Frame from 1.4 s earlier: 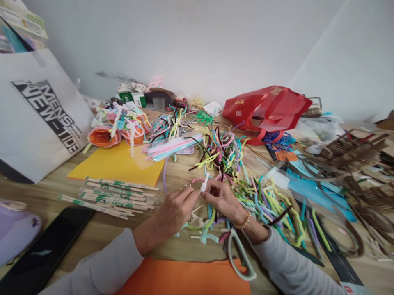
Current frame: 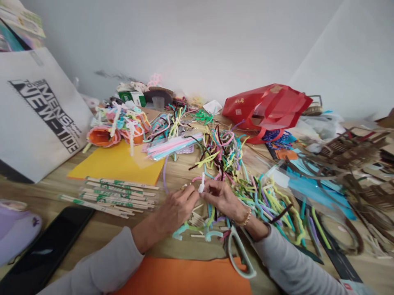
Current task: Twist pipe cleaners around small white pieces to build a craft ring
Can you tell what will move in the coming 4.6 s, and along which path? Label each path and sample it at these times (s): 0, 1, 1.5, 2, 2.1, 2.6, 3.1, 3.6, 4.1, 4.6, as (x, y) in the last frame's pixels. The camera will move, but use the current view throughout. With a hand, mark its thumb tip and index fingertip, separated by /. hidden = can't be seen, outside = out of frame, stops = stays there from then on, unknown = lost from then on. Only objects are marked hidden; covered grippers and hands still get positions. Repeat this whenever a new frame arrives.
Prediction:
green pipe cleaner ring with pastel twists: (201, 215) (199, 209) (203, 207) (196, 207) (198, 206) (197, 217) (181, 230) (178, 219) (191, 214) (195, 212)
short white bent pipe cleaner piece: hidden hidden hidden hidden hidden hidden (191, 190) (187, 187) (195, 176) (201, 182)
left hand: (192, 200)/(194, 205) (200, 191)/(198, 189) (200, 192)/(200, 187) (196, 183)/(197, 188) (185, 171)/(198, 185) (200, 199)/(195, 202) (183, 208)/(182, 208) (180, 193)/(178, 194) (192, 194)/(188, 197) (194, 196)/(192, 199)
right hand: (200, 194)/(204, 198) (200, 195)/(201, 187) (203, 187)/(206, 193) (201, 194)/(205, 197) (201, 193)/(205, 196) (198, 198)/(201, 203) (209, 178)/(209, 184) (190, 193)/(191, 188) (196, 179)/(197, 184) (205, 183)/(202, 184)

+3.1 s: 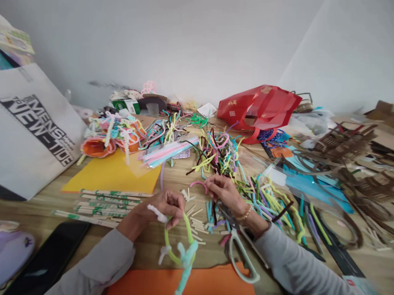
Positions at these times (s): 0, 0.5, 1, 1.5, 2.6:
green pipe cleaner ring with pastel twists: (179, 238) (176, 228) (189, 221) (193, 218) (192, 214)
short white bent pipe cleaner piece: (188, 196) (184, 193) (190, 182) (197, 188) (188, 190)
left hand: (180, 216)/(179, 216) (176, 201)/(175, 202) (189, 201)/(186, 204) (191, 202)/(190, 205) (191, 192)/(191, 197)
right hand: (205, 182)/(206, 188) (188, 199)/(189, 194) (193, 185)/(194, 189) (201, 188)/(198, 189) (199, 192)/(197, 191)

